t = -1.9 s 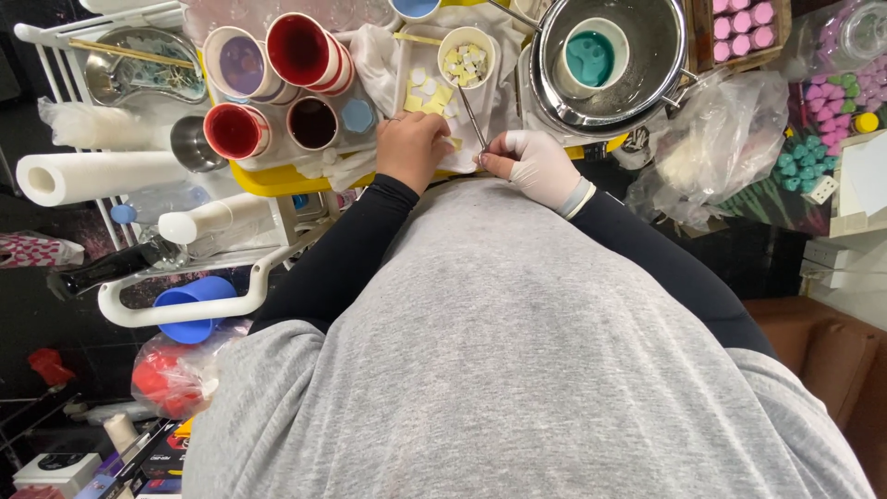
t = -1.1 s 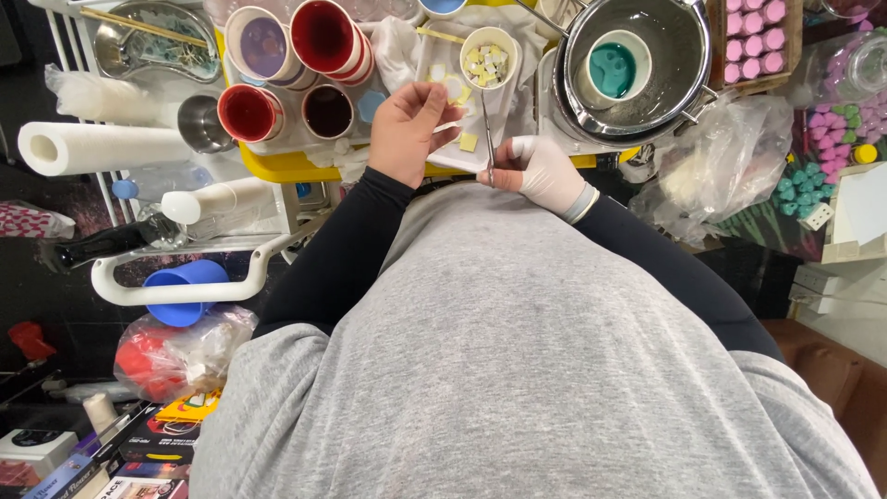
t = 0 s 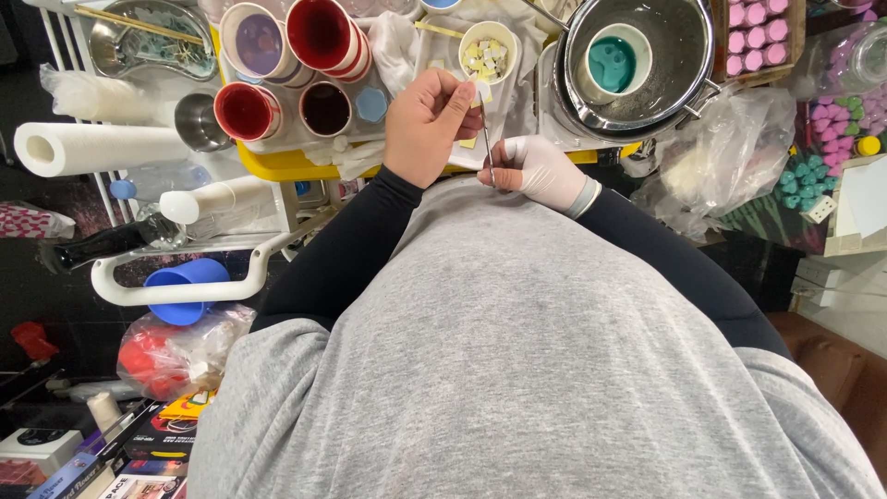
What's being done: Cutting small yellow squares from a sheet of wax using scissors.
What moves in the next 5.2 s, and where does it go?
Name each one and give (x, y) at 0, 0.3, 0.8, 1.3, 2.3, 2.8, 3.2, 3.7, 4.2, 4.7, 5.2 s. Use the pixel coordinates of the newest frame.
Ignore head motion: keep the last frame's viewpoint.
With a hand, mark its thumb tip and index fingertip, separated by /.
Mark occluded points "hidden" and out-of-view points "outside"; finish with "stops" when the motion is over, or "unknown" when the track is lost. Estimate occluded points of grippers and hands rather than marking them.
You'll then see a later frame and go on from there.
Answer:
small metal scissors: (488, 141) (487, 143) (488, 143) (490, 144) (491, 165) (513, 137) (503, 113) (503, 113) (495, 133) (486, 143) (486, 143)
small yellow and white wax piece: (480, 94) (479, 93) (479, 97) (480, 101) (464, 137) (466, 98) (482, 135) (469, 138) (460, 106) (481, 95) (475, 88)
left hand: (468, 86)/(467, 102) (467, 86)/(465, 102) (468, 89)/(466, 102) (468, 94)/(468, 104) (472, 154)/(483, 139) (450, 136)/(464, 89) (464, 176)/(483, 128) (448, 134)/(461, 135) (455, 96)/(456, 105) (470, 96)/(469, 106) (462, 90)/(459, 105)
right hand: (483, 178)/(493, 180) (482, 177)/(493, 181) (481, 178)/(491, 185) (481, 177)/(492, 186) (490, 196)/(517, 199) (501, 165)/(499, 166) (484, 142)/(502, 113) (481, 147)/(505, 113) (481, 160)/(485, 169) (476, 175)/(483, 180) (479, 174)/(483, 177)

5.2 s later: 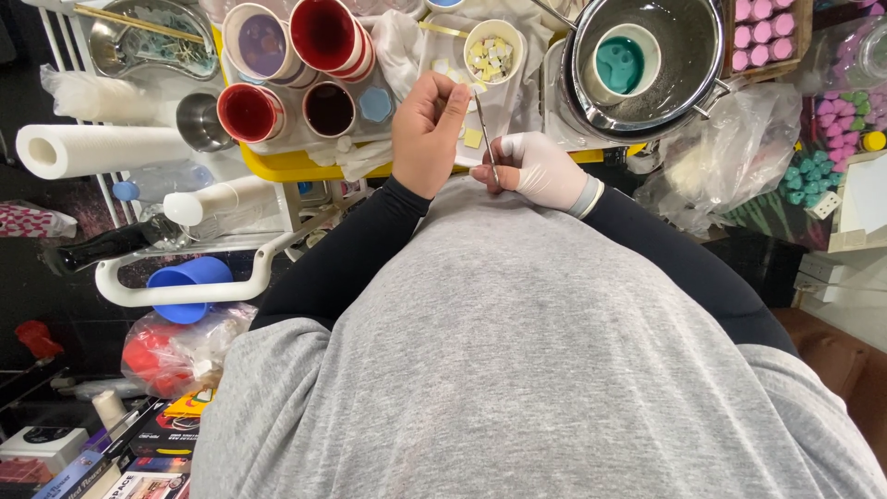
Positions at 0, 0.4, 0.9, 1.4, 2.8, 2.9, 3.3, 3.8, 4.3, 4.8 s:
small yellow and white wax piece: (477, 89) (484, 91) (487, 91) (492, 76) (476, 69) (473, 72) (463, 84) (480, 80) (488, 81) (490, 82)
left hand: (464, 90)/(461, 106) (474, 95)/(468, 109) (476, 95)/(469, 108) (484, 78)/(476, 93) (447, 89)/(447, 64) (446, 87)/(436, 82) (446, 70)/(450, 57) (470, 80)/(453, 37) (473, 81)/(450, 38) (476, 83)/(453, 46)
right hand: (481, 175)/(485, 178) (480, 172)/(487, 177) (480, 172)/(487, 178) (485, 146)/(501, 173) (481, 147)/(496, 168) stops

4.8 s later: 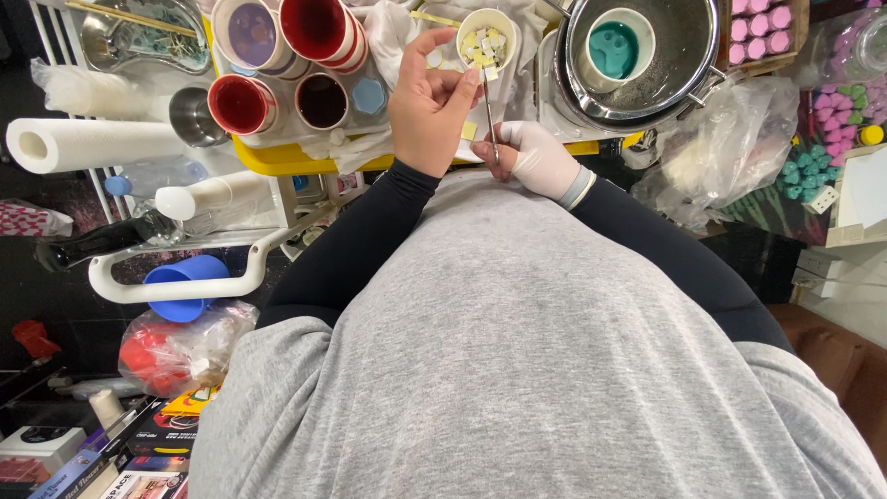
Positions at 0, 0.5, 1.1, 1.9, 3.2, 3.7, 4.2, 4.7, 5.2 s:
small metal scissors: (491, 125) (491, 120) (495, 107) (540, 136) (613, 140) (563, 136) (507, 130) (506, 130) (497, 152)
small yellow and white wax piece: (488, 73) (487, 68) (486, 51) hidden hidden hidden hidden hidden hidden
small yellow wax square: (468, 130) (468, 130) (468, 130) (468, 130) (481, 146) (475, 159) (464, 182) (452, 130) (467, 98)
left hand: (473, 74)/(449, 35) (474, 67)/(451, 32) (482, 53)/(466, 25) (492, 34)/(491, 25) (483, 158)/(479, 137) (476, 147)/(466, 133) (480, 195)/(471, 183) (457, 129)/(453, 129) (459, 90)/(463, 90)
right hand: (477, 147)/(487, 163) (476, 141)/(491, 163) (483, 122)/(499, 150) (522, 163)/(532, 184) (588, 177)/(586, 195) (543, 169)/(541, 191) (487, 162)/(490, 169) (487, 146)/(494, 158) (487, 186)/(495, 190)

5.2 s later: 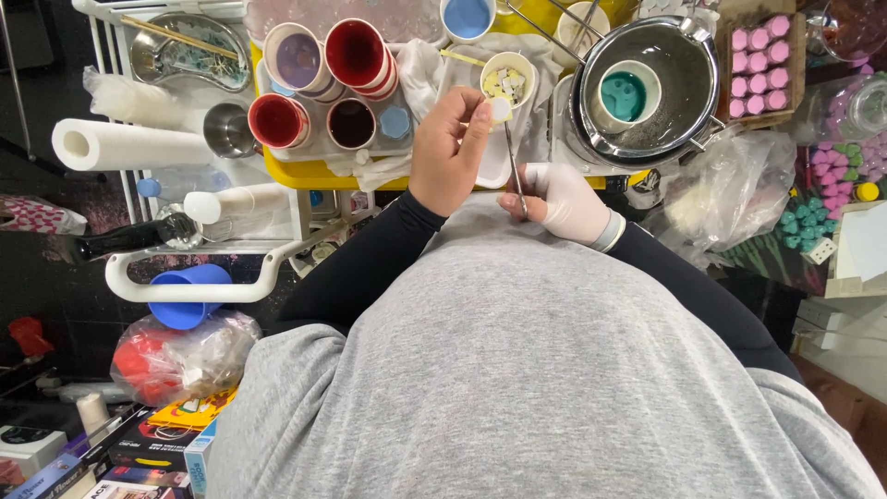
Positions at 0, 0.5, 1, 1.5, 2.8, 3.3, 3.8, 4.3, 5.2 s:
small metal scissors: (514, 169) (515, 168) (515, 168) (514, 167) (508, 180) (506, 179) (533, 148) (526, 146) (504, 167)
small yellow wax square: (499, 109) (511, 116) (510, 117) (509, 117) (488, 151) (484, 144) (501, 156) (486, 163) (499, 117)
left hand: (485, 107)/(488, 108) (497, 117)/(495, 115) (498, 119)/(496, 117) (498, 120)/(496, 115) (493, 163)/(503, 149) (484, 163)/(499, 139) (490, 189)/(507, 150) (469, 151)/(485, 156) (485, 118)/(484, 131)
right hand: (503, 201)/(509, 206) (504, 197)/(513, 206) (504, 196)/(514, 206) (505, 193)/(515, 208) (505, 211)/(535, 222) (509, 213)/(536, 226) (516, 157)/(510, 167) (506, 166)/(511, 175) (500, 199)/(504, 204)

